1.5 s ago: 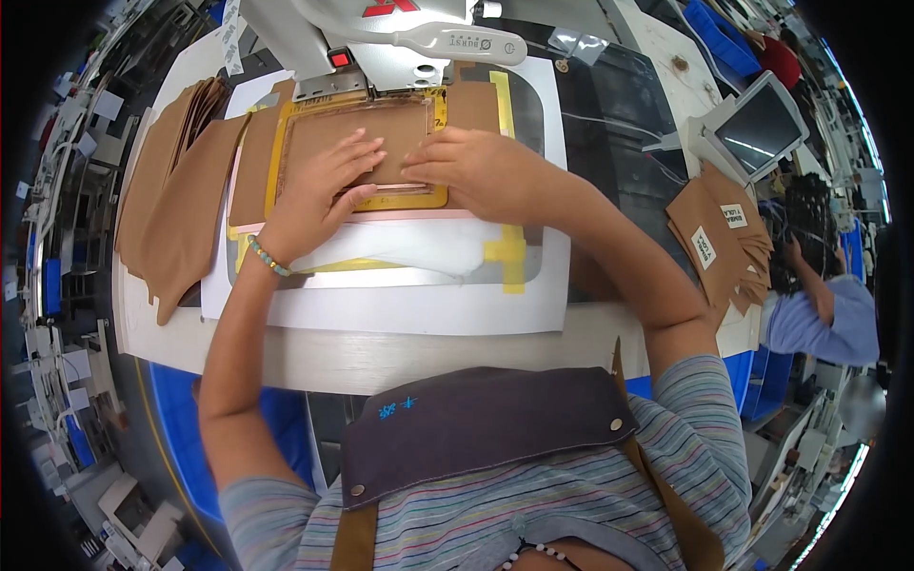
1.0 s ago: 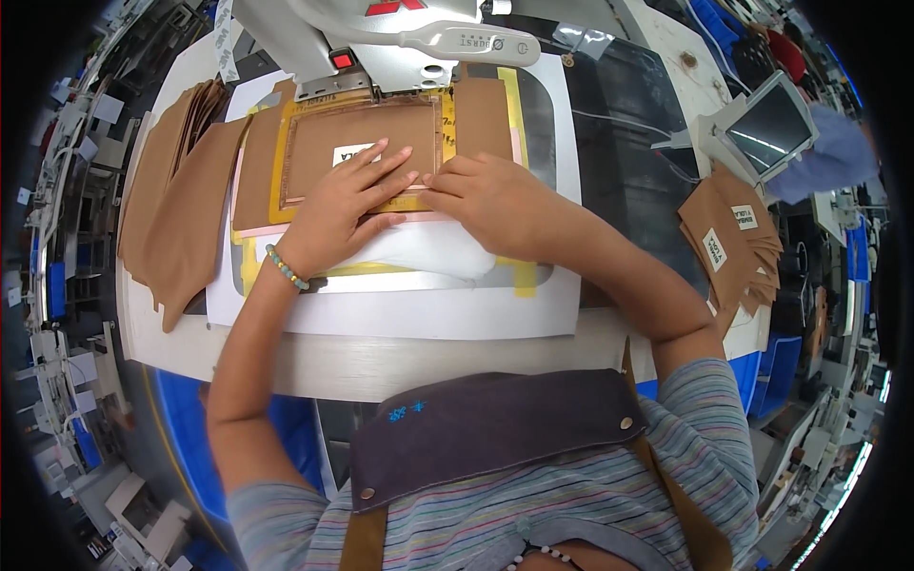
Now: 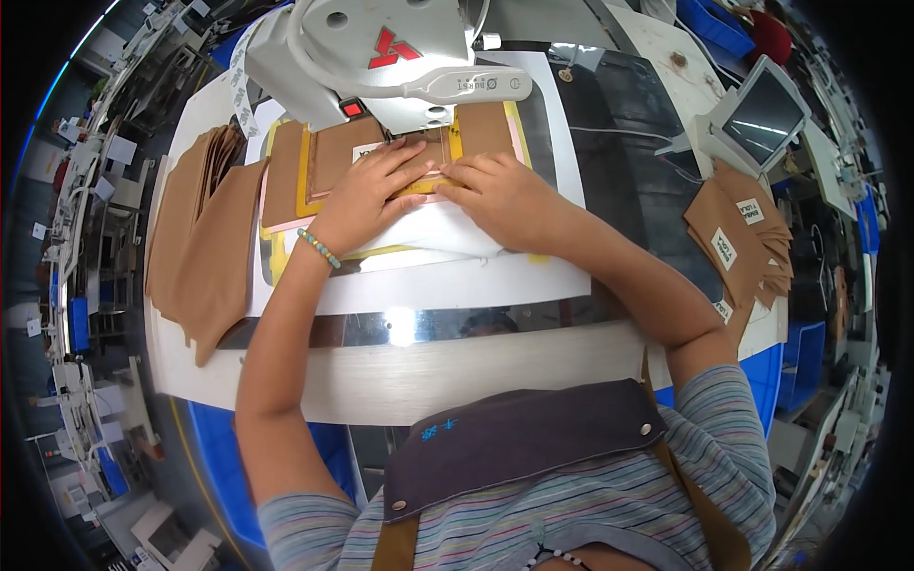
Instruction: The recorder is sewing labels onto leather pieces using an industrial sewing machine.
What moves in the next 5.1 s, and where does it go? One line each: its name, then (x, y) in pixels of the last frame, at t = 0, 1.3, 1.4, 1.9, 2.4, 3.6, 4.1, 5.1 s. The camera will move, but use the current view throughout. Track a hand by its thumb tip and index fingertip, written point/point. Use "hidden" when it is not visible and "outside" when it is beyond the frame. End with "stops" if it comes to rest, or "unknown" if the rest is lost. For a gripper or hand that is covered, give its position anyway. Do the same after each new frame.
brown leather panel with sewn label: (386, 154) (387, 147) (387, 147) (471, 124) (515, 118) (274, 455) (278, 465) hidden
white backing sheet: (431, 228) (431, 228) (431, 228) (456, 194) (483, 189) (493, 160) (590, 105) (514, 111)
left hand: (423, 202)/(433, 164) (244, 182)/(239, 165) (239, 181)/(232, 165) (348, 140)/(332, 131) (380, 134)/(370, 114) (265, 506)/(255, 494) (251, 493)/(259, 485) (431, 213)/(414, 169)
right hand: (471, 205)/(444, 188) (621, 150)/(611, 139) (610, 156)/(599, 144) (484, 225)/(470, 199) (491, 201)/(493, 187) (513, 157)/(511, 154) (598, 95)/(594, 96) (461, 142)/(464, 135)

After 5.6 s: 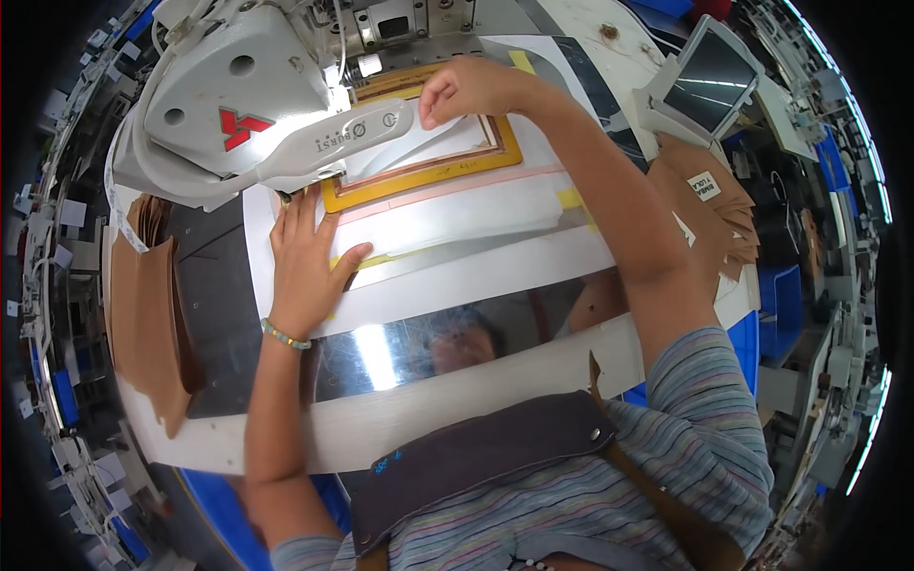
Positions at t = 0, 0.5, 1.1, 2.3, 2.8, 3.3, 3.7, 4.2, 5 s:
plain brown leather panel: (154, 325) (154, 325) (154, 325) (173, 323) (234, 258) (242, 253) (246, 251) (263, 227) (415, 135)
right hand: (428, 133)/(429, 127) (487, 142)/(486, 141) (482, 105)/(484, 109) (460, 135)/(441, 140) (423, 199)/(407, 197) (343, 256)/(326, 255) (343, 253)/(328, 254) (369, 235)/(365, 235) (573, 181)/(562, 162)

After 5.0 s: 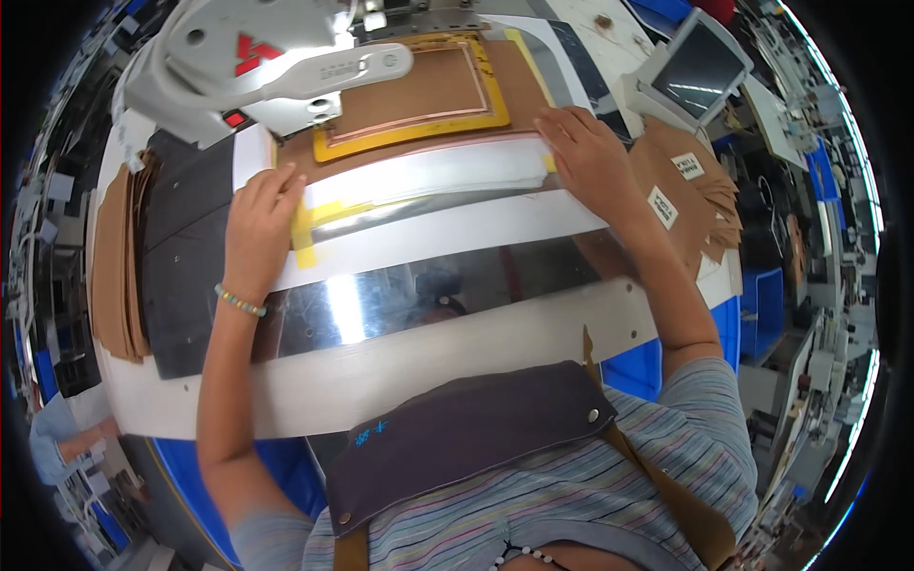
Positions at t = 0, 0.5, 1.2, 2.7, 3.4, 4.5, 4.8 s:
plain brown leather panel: (407, 103) (430, 92) (394, 101) (457, 96) (418, 97) (516, 93) (511, 90)
small brown leather piece with label: (664, 206) (664, 206) (664, 206) (664, 206) (645, 119) (389, 113) (417, 89)
left hand: (291, 209)/(301, 178) (305, 200)/(304, 156) (309, 210)/(296, 171) (282, 214)/(281, 175) (273, 220)/(274, 177) (314, 124)/(328, 98) (306, 124)/(310, 113)
right hand: (559, 152)/(549, 133) (532, 164)/(538, 125) unknown

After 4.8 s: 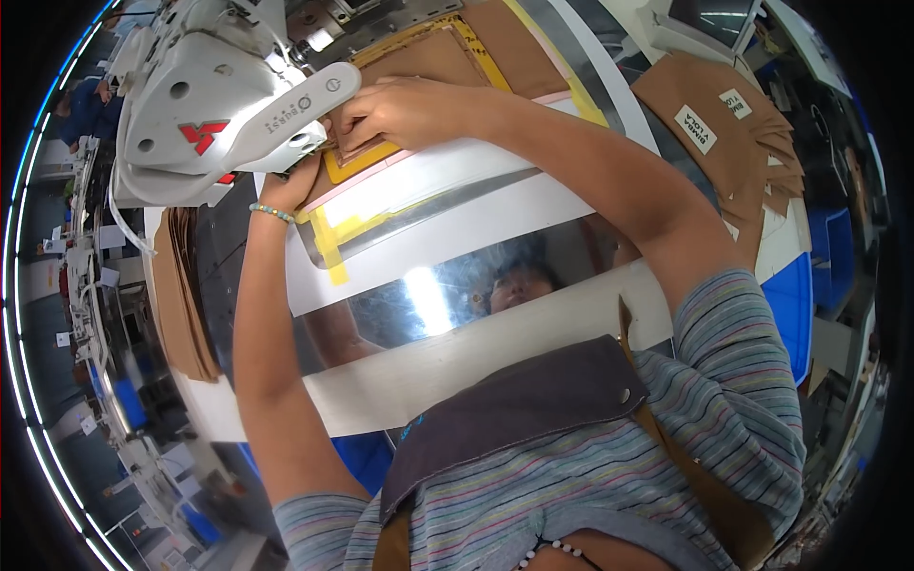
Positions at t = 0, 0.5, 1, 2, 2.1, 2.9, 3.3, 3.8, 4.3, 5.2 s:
plain brown leather panel: (514, 54) (514, 51) (507, 45) (423, 151) (423, 152) (430, 154) (433, 154) (424, 157) (401, 167) (339, 194)
small brown leather piece with label: (414, 79) (415, 74) (416, 64) (415, 148) (415, 149) (431, 150) (431, 151) (424, 155) (405, 161) (319, 202)
left hand: (322, 136)/(324, 123) (324, 142)/(323, 128) (315, 151)/(311, 129) (304, 198)/(304, 172) (303, 203)/(303, 176) (378, 212)/(383, 182) (395, 204)/(393, 161) (400, 197)/(391, 154) (413, 193)/(401, 154) (398, 192)/(382, 160)
right hand: (374, 135)/(351, 156) (382, 130)/(354, 152) (377, 127)/(353, 143) (377, 129)/(350, 140) (377, 130)/(351, 141) (521, 120)/(488, 100) (520, 123)/(484, 99) (514, 111)/(481, 99) (485, 118)/(450, 112) (419, 146)/(387, 146)

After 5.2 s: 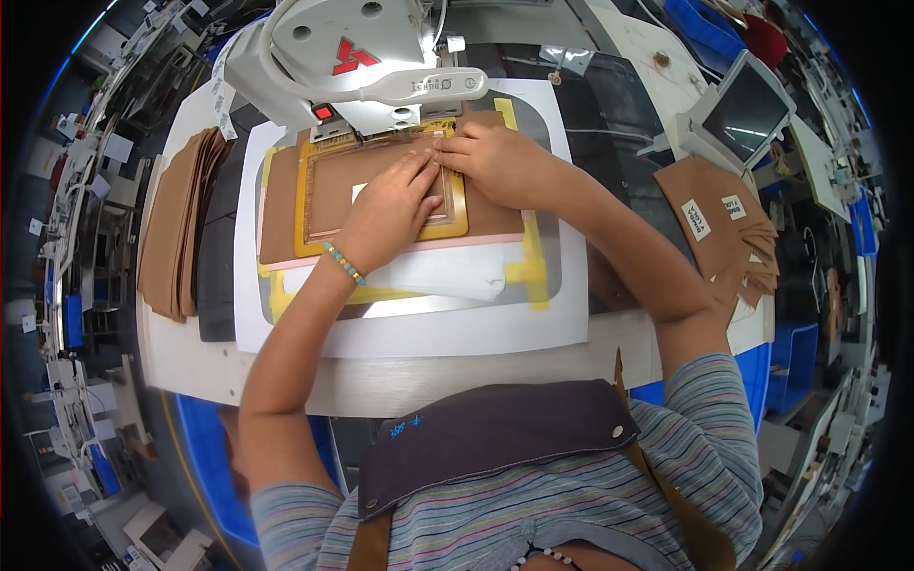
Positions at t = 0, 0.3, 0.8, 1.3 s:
plain brown leather panel: (383, 183) (369, 185) (363, 188) (357, 186)
left hand: (436, 201)/(433, 168) (410, 196)/(411, 168) (381, 227)/(396, 196) (397, 243)/(413, 203)
right hand: (468, 169)/(440, 158) (500, 186)/(474, 173) (447, 231)/(410, 226) (456, 234)/(423, 221)

